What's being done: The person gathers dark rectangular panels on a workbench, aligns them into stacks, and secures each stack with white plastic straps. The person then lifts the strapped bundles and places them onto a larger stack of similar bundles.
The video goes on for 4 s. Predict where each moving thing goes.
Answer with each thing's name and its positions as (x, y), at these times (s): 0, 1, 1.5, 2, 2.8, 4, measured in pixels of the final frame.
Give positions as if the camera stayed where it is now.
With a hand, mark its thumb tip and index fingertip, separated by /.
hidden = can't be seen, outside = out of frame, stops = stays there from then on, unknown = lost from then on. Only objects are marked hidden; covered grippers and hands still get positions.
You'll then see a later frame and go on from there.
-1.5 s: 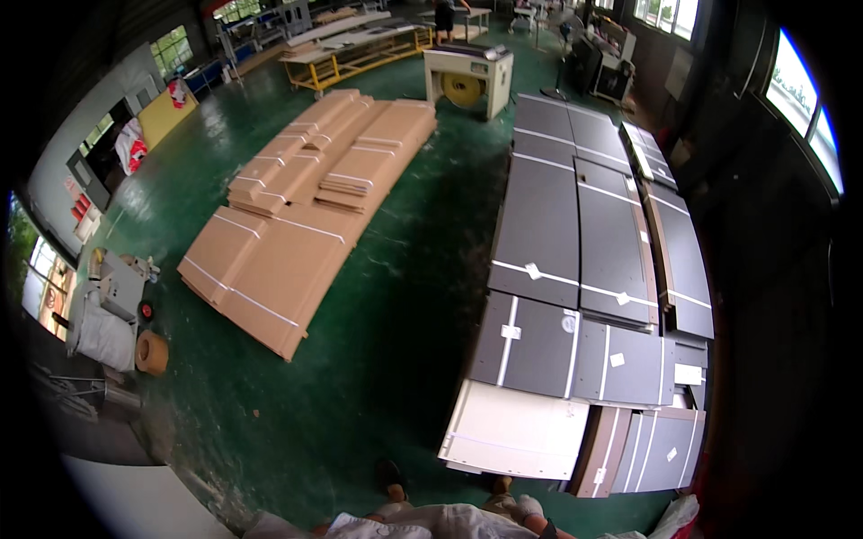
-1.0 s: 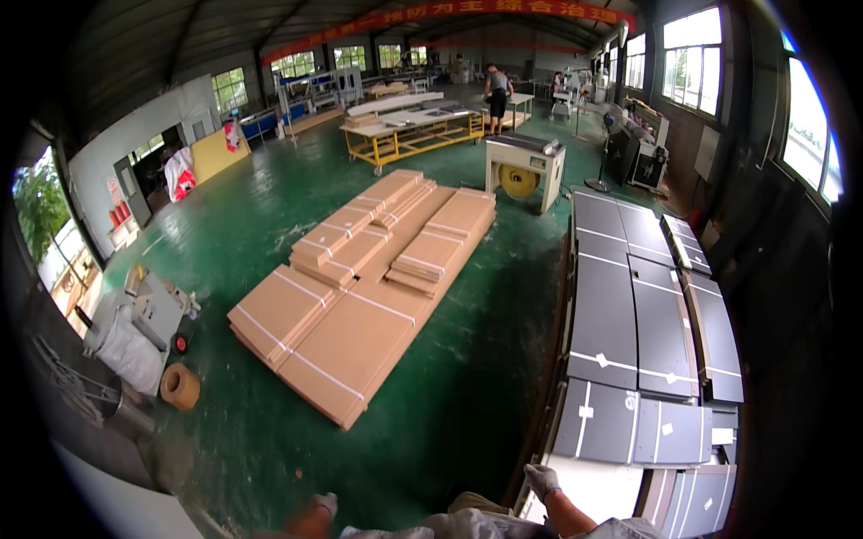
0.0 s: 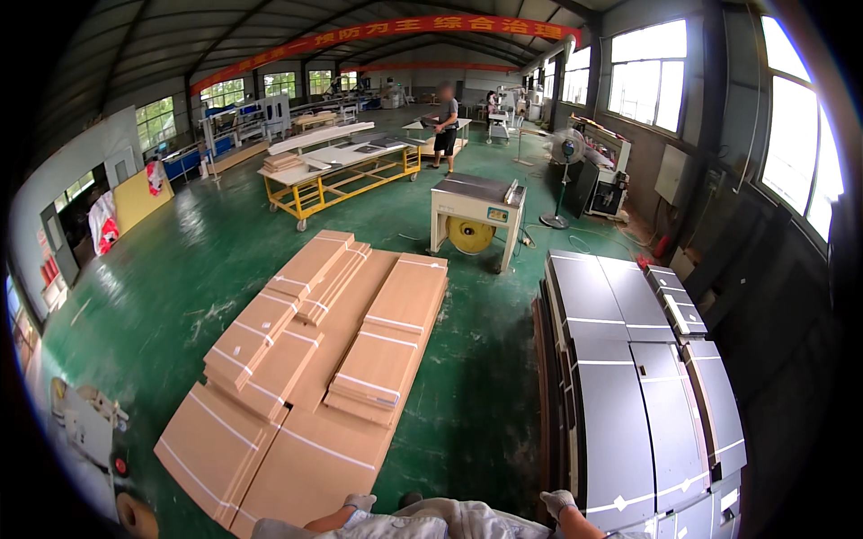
left hand: (377, 499)/(368, 498) (438, 359)/(429, 367) (461, 240)/(459, 247) (496, 149)/(496, 151) (446, 137)/(447, 139) (349, 224)/(350, 227)
right hand: (539, 496)/(545, 504) (548, 311)/(547, 318) (535, 318)/(537, 327) (549, 253)/(548, 257) (444, 185)/(444, 189) (381, 192)/(387, 194)

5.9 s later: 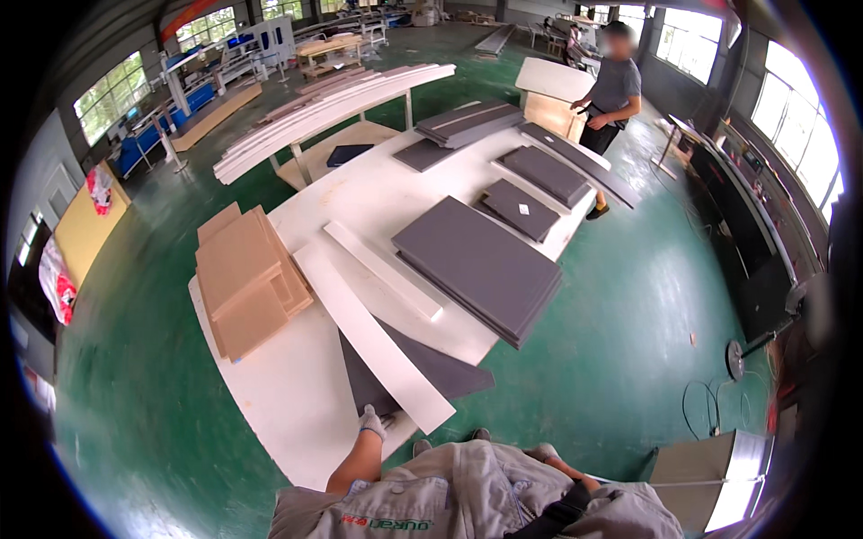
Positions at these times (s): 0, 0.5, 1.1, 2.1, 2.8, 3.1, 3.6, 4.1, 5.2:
wheeled workbench with white top and yellow frame: (384, 222) (384, 222) (376, 227) (384, 228) (386, 214) (379, 215) (368, 233) (380, 208) (391, 200)
fanned dark panels with a white strip on top: (402, 367) (394, 355) (344, 366) stops
left hand: (366, 401)/(377, 408) (323, 387)/(337, 394) (402, 474)/(357, 448) (375, 458)/(345, 437) (347, 440)/(330, 429) (339, 433)/(323, 423) (325, 427)/(306, 419) (292, 402)/(283, 393) (356, 369)/(349, 384)
right hand: (522, 455)/(522, 453) (520, 414)/(522, 423) (484, 346)/(466, 345) (473, 337)/(459, 332) (462, 371)/(453, 371) (435, 369)/(433, 374) (430, 358)/(433, 368) (424, 352)/(425, 363) (430, 356)/(434, 365)

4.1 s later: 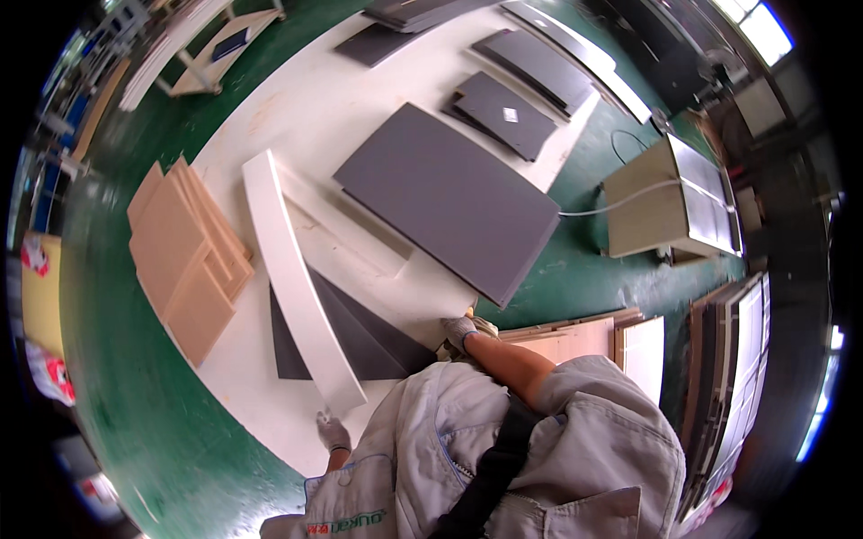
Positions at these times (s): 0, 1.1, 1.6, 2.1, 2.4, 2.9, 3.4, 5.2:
wheeled workbench with white top and yellow frame: (337, 155) (347, 126) (348, 117) (343, 111) (343, 111) (343, 111) (343, 111) hidden
left hand: (334, 416)/(319, 409) (378, 357)/(373, 367) (367, 356)/(380, 357) (343, 361)/(353, 358) (338, 361)/(348, 358) (403, 296)/(401, 293) (428, 279)/(415, 286) (436, 514)/(444, 505)
right hand: (441, 318)/(443, 325) (448, 320)/(452, 323) (439, 328)/(445, 332) (505, 307)/(509, 306) (543, 273)/(550, 279) (515, 231)/(518, 226) (518, 237)/(512, 237) unknown

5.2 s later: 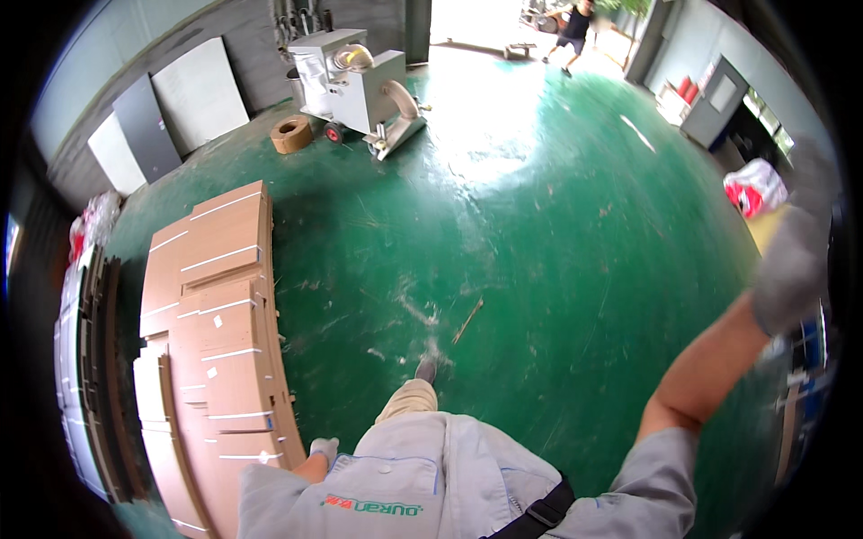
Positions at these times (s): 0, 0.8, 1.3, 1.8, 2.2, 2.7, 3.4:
left hand: (336, 441)/(331, 448) (455, 153)/(450, 160) (427, 152)/(422, 158) (450, 69)/(447, 72) (440, 78)/(435, 82) (436, 39)/(436, 40) (427, 48)/(422, 51)
right hand: (796, 195)/(808, 148) (546, 268)/(547, 274) (570, 92)/(572, 96) (530, 131)/(532, 137) (511, 47)/(514, 51) (498, 66)/(498, 69) (484, 22)/(486, 25)

